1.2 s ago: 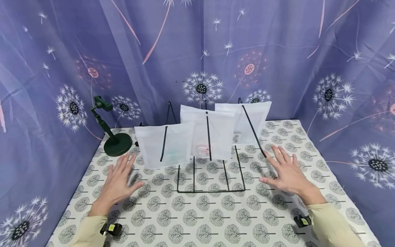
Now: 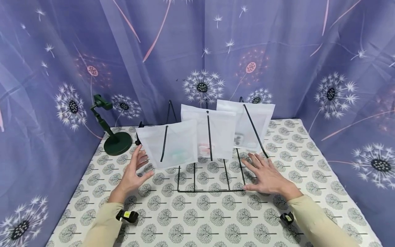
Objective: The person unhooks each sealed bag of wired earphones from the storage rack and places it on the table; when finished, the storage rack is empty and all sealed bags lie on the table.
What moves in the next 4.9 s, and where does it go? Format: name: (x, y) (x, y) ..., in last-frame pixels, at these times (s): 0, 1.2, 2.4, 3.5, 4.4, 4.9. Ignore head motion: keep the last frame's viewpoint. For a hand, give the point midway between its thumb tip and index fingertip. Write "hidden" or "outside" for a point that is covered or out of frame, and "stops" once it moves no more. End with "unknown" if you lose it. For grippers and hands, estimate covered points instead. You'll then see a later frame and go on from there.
sealed white bag with blue earphones: (169, 145) (165, 145) (168, 149) (167, 154) (166, 162) (166, 164)
left hand: (148, 160) (158, 158) (162, 163) (160, 169) (159, 176) (159, 179)

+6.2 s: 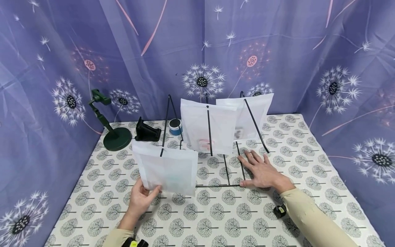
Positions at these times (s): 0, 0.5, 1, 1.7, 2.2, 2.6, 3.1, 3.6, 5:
sealed white bag with blue earphones: (165, 169) (166, 170) (165, 172) (165, 177) (163, 185) (154, 180) (154, 169) (156, 164) (156, 166)
left hand: (160, 184) (159, 185) (160, 188) (159, 193) (157, 195) (149, 197) (145, 187) (145, 180) (140, 174)

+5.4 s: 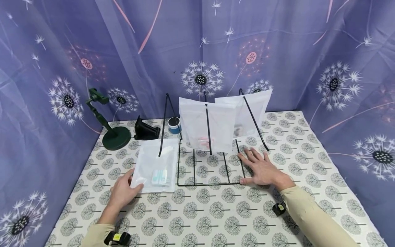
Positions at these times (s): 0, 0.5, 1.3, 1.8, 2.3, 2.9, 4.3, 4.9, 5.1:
left hand: (139, 176) (139, 178) (144, 163) (157, 155) (167, 150) (180, 146) (195, 143) (199, 145) (199, 144)

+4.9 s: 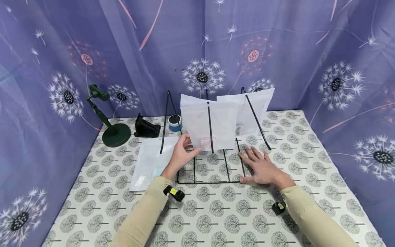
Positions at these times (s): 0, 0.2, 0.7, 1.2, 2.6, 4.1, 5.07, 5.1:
sealed white bag with pink earphones: (209, 124) (209, 124) (208, 126) (208, 126) (209, 134) (210, 146) (210, 155) (210, 155)
left hand: (200, 143) (200, 142) (202, 143) (201, 144) (201, 150) (200, 160) (199, 168) (198, 168)

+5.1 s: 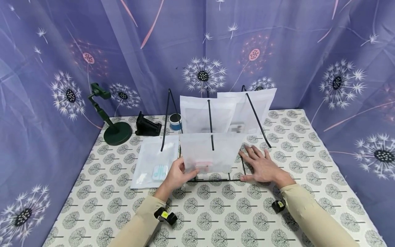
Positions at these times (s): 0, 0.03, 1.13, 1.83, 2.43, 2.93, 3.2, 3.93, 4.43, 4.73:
sealed white bag with pink earphones: (210, 153) (210, 153) (213, 165) (200, 172) (170, 173) (143, 174) (137, 173) (123, 164) (111, 160) (107, 159)
left hand: (199, 166) (199, 166) (199, 176) (190, 178) (168, 179) (148, 181) (141, 181) (126, 180) (114, 178) (105, 175)

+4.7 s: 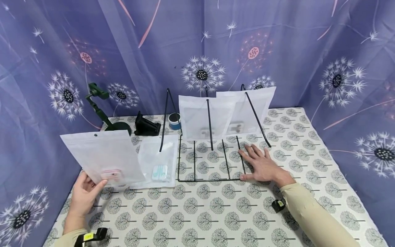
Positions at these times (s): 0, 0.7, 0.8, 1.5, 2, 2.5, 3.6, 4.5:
sealed white bag with pink earphones: (106, 159) (102, 156) (103, 158) (100, 168) (104, 173) (107, 178) (111, 179) (111, 179)
left hand: (104, 176) (90, 174) (88, 174) (82, 181) (86, 182) (88, 185) (90, 185) (113, 156)

